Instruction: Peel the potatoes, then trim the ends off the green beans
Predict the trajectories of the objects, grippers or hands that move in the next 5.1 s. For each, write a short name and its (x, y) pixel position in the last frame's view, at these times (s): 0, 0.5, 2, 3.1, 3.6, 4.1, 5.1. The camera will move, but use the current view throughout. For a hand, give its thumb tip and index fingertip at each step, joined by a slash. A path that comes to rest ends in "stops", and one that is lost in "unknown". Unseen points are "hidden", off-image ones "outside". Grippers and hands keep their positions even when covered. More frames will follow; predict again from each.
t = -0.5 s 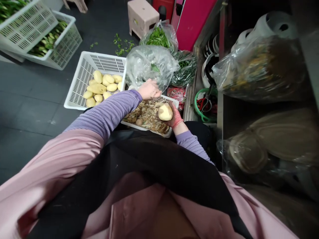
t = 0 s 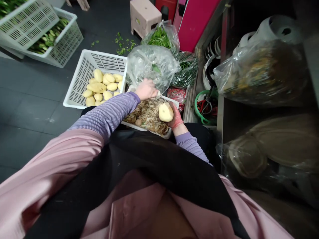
metal vegetable peeler: (159, 96) (164, 108) (156, 96) (165, 113) (157, 98) (158, 96) (162, 101)
large potato: (166, 112) (166, 112) (169, 110) (167, 115) (165, 116) (162, 118) (166, 113)
left hand: (159, 92)/(150, 96) (161, 93)/(154, 97) (153, 87)/(147, 93) (165, 101)/(157, 105) (157, 93)/(151, 97) (155, 93)/(149, 97) (161, 96)/(153, 101)

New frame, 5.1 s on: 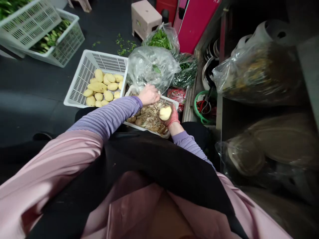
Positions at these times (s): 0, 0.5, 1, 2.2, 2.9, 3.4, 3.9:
metal vegetable peeler: (161, 101) (162, 108) (159, 97) (157, 98) (164, 112) (159, 96) (159, 100)
left hand: (161, 96)/(153, 101) (158, 94)/(151, 98) (159, 92)/(153, 96) (157, 91)/(150, 96) (164, 98)/(156, 102) (160, 90)/(152, 95) (158, 91)/(153, 97)
right hand: (171, 103)/(165, 105) (169, 101)/(163, 103) (166, 97)/(162, 102) (167, 98)/(165, 103) (168, 100)/(165, 104) (165, 99)/(164, 103) unknown

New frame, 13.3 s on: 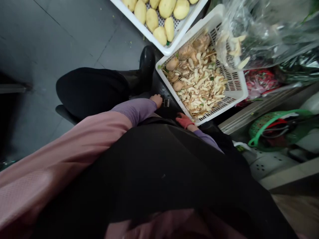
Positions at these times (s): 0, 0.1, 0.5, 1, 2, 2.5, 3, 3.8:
metal vegetable peeler: (166, 102) (166, 101) (165, 102) (164, 105) (217, 98) (230, 72) (238, 76) hidden
small round potato: (178, 86) (178, 86) (178, 86) (173, 85) (203, 94) (235, 103) (256, 107) (250, 114)
left hand: (159, 105)/(162, 103) (158, 101)/(164, 97) (164, 100)/(168, 99) (156, 105)/(161, 105) (214, 85)/(209, 85) (237, 67)/(229, 67) (250, 62)/(234, 69) unknown
right hand: (176, 119)/(174, 113) (173, 120)/(173, 111) (180, 104)/(175, 103) (169, 92)/(163, 91) unknown

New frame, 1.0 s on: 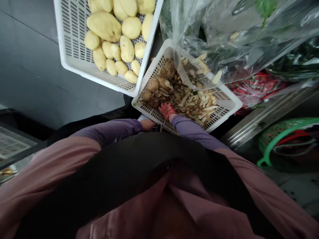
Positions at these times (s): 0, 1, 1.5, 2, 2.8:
metal vegetable peeler: (158, 127) (191, 128) (197, 101) (211, 98) hidden
small round potato: (161, 106) (182, 120) (206, 137) (224, 145) (214, 157)
left hand: (149, 129)/(154, 129) (184, 117)/(175, 122) (204, 94)/(191, 99) (218, 84)/(203, 94) unknown

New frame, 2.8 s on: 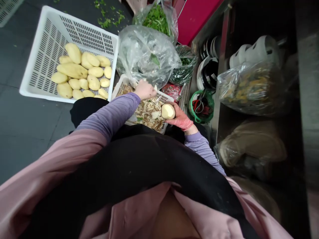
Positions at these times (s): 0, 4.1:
right hand: (162, 123)/(163, 103) (170, 95)/(167, 100)

